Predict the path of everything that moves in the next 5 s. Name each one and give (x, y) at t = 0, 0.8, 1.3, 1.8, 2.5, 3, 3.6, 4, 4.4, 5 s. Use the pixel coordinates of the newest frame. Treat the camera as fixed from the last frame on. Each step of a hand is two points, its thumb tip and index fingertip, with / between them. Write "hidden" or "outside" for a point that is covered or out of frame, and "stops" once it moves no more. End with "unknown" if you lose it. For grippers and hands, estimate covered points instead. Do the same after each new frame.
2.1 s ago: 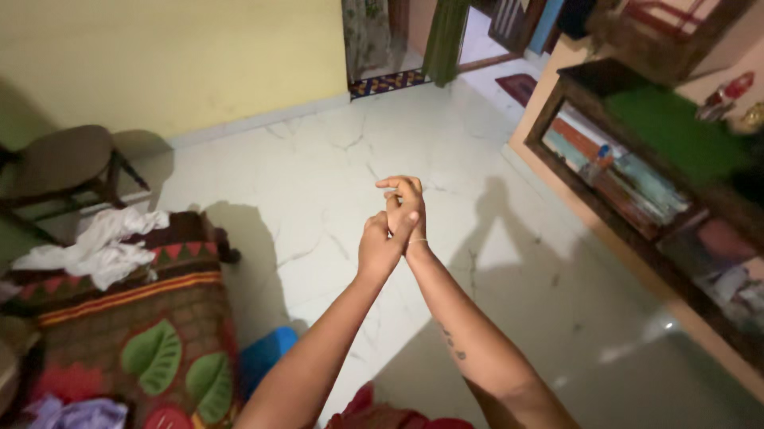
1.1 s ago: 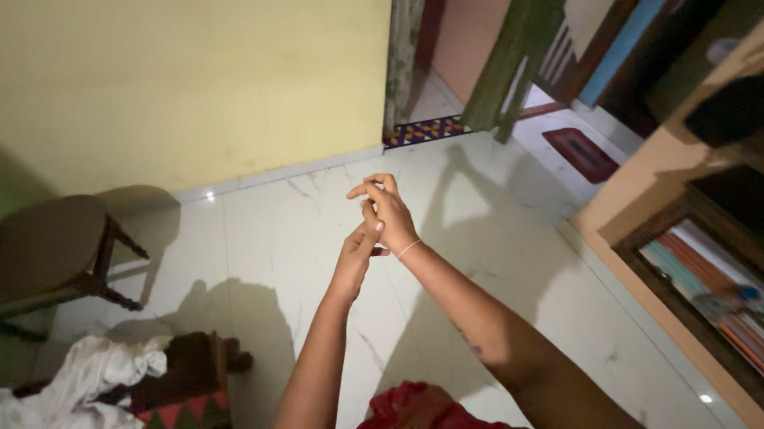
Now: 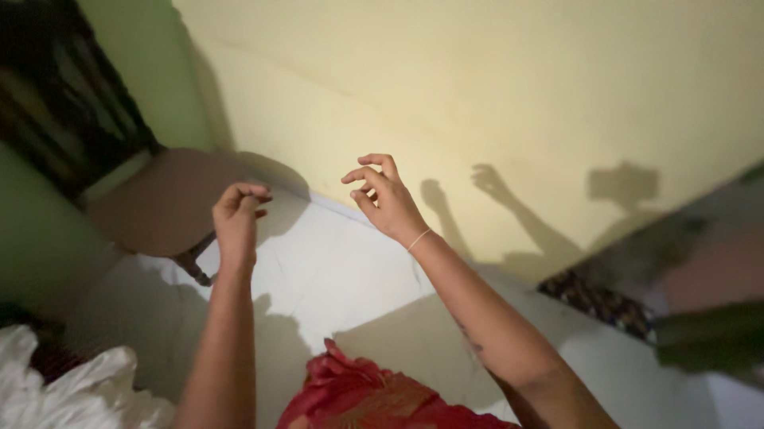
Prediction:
dark wooden chair with brown seat: (131, 179) (131, 179) (131, 179) (131, 179) (99, 175) (103, 170) (111, 206) (138, 226) (149, 255) (159, 290)
left hand: (252, 199)/(262, 194) (245, 70)/(250, 66) (138, 45)/(136, 41) (88, 30)/(87, 25) (89, 22)/(76, 19) (101, 22)/(91, 20) (51, 17)/(4, 21) (41, 28)/(18, 36) (33, 39)/(20, 49) (76, 123)/(74, 133)
right hand: (356, 193)/(349, 182) (275, 28)/(267, 18) (153, 10)/(140, 2) outside outside outside outside (19, 15)/outside (45, 41)/(21, 42) (45, 100)/(15, 113)

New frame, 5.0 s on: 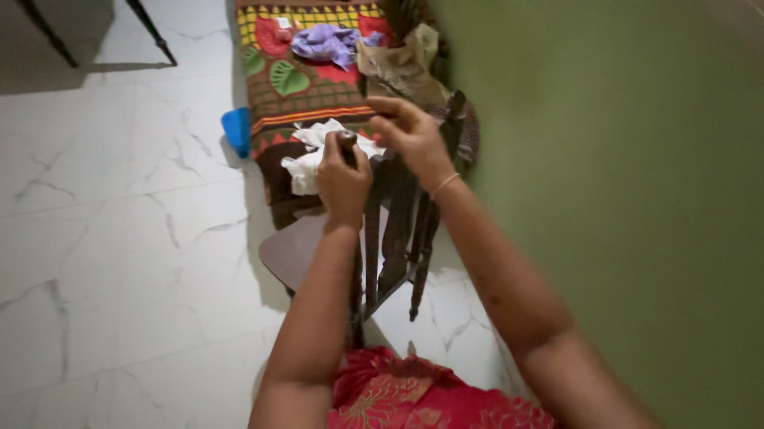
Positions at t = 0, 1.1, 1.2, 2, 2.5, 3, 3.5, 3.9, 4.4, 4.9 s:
dark wooden chair with brown seat: (370, 232) (299, 266) (300, 268) (264, 310) (243, 330) (268, 303) (305, 251) (283, 266) (260, 280) (219, 301)
left hand: (356, 144)/(346, 137) (175, 211)/(135, 218) (172, 210)/(137, 217) (20, 402)/(33, 388) outside outside (161, 238)/(184, 250) (126, 240)/(150, 251) (60, 277)/(88, 285) outside/(4, 419)
right hand: (375, 129)/(368, 109) (351, 143)/(341, 154) (351, 141)/(342, 154) (210, 224)/(225, 238) (77, 311)/(112, 314) (161, 229)/(182, 235) (321, 127)/(328, 148) (307, 141)/(317, 164) (273, 182)/(283, 205) (174, 257)/(197, 268)

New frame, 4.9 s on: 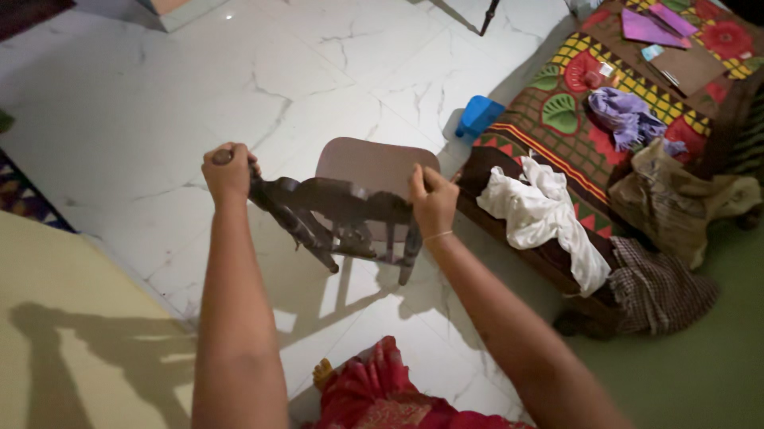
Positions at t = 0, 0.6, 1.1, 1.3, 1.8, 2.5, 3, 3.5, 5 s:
dark wooden chair with brown seat: (362, 210) (344, 194) (392, 198) (399, 204) (413, 229) (427, 240) (417, 227) (395, 216) (326, 221)
left hand: (241, 148)/(252, 158) (245, 172)/(256, 183) (326, 161)/(337, 171) (332, 169)/(339, 177) (342, 208)/(347, 212) (350, 201)/(354, 210) (367, 180)/(365, 181) (346, 176)/(347, 187) (306, 262)/(309, 266)
right hand: (414, 167)/(415, 187) (417, 126)/(414, 146) (489, 132)/(483, 143) (491, 133)/(484, 139) (506, 169)/(496, 180) (523, 217)/(515, 224) (518, 205)/(506, 217) (504, 196)/(494, 210) (376, 122)/(386, 130)

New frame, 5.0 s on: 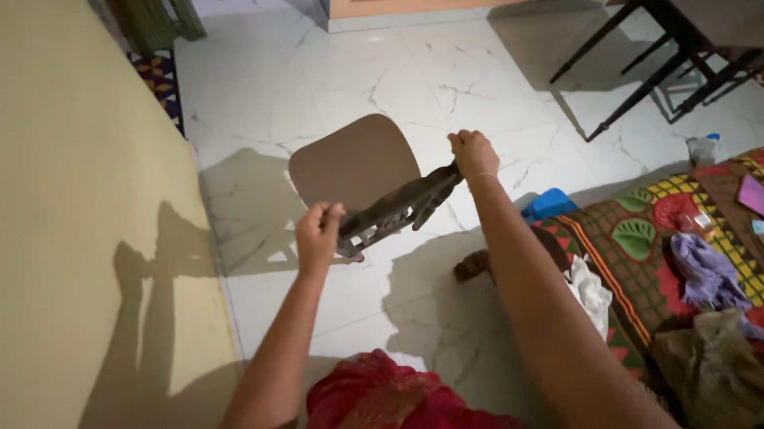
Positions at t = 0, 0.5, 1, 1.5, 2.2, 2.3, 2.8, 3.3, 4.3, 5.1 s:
dark wooden chair with brown seat: (370, 191) (396, 179) (433, 168) (452, 146) (438, 120) (429, 117) (406, 113) (405, 105) (376, 61) (405, 54)
left hand: (339, 205)/(339, 213) (412, 195)/(407, 204) (484, 155)/(472, 163) (491, 140)/(482, 152) (380, 70)/(377, 66) (355, 65)/(351, 64) (329, 78)/(330, 78) (324, 66)/(324, 71) (307, 65)/(298, 39) (389, 28)/outside
right hand: (450, 138)/(455, 150) (468, 106)/(464, 107) (499, 101)/(500, 103) (532, 96)/(531, 105) (497, 115)/(498, 128) (478, 117)/(477, 125) (453, 113)/(454, 126) (442, 95)/(438, 103) (409, 23)/(405, 22) (461, 19)/(454, 5)

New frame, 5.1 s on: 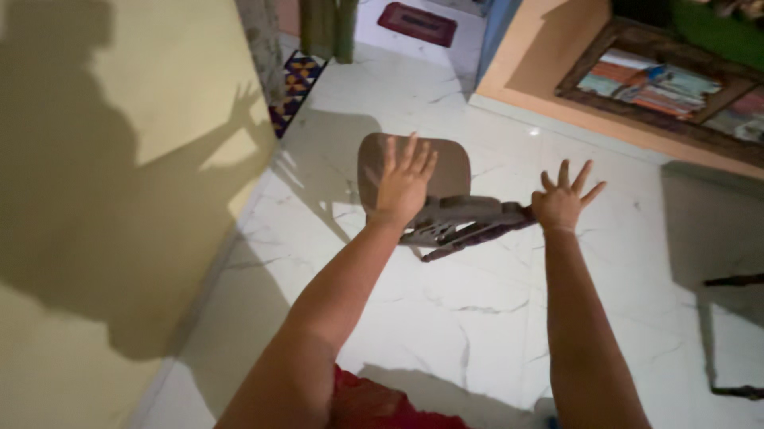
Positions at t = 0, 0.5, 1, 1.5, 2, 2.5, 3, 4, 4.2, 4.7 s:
dark wooden chair with brown seat: (432, 203) (444, 198) (427, 159) (418, 152) (410, 144) (423, 132) (436, 137) (446, 132) (443, 129) (430, 124)
left hand: (405, 176)/(436, 149) (430, 160)/(430, 112) (410, 122)/(424, 72) (404, 103)/(403, 91) (388, 86)/(386, 81) (391, 82)/(392, 66) (410, 92)/(409, 82) (420, 80)/(417, 81) (426, 78)/(423, 74) (428, 68)/(427, 71)
right hand: (539, 195)/(541, 175) (534, 203)/(553, 170) (508, 194)/(551, 168) (490, 199)/(502, 185) (474, 191)/(497, 164) (503, 164)/(518, 135) (517, 165)/(517, 169) (514, 153)/(517, 158) (515, 148)/(522, 152) (506, 164)/(514, 166)

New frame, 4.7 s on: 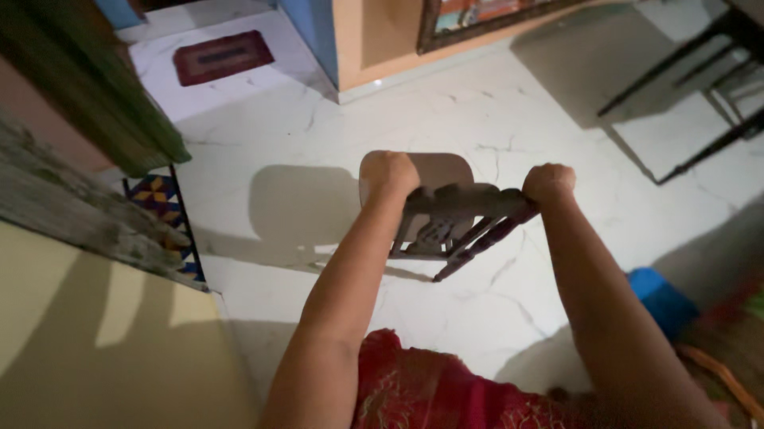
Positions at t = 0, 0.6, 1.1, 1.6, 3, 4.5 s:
dark wooden chair with brown seat: (436, 212) (441, 215) (462, 220) (518, 228) (486, 208) (438, 206)
left hand: (402, 169)/(396, 168) (414, 165)/(406, 162) (420, 164)/(415, 165) (499, 148)/(491, 153) (415, 115)/(414, 120) (357, 169)/(354, 168)
right hand: (533, 195)/(537, 190) (533, 206)/(536, 210) (540, 211)/(541, 214) (598, 236)/(600, 240) (515, 246)/(523, 243) (501, 202)/(504, 212)

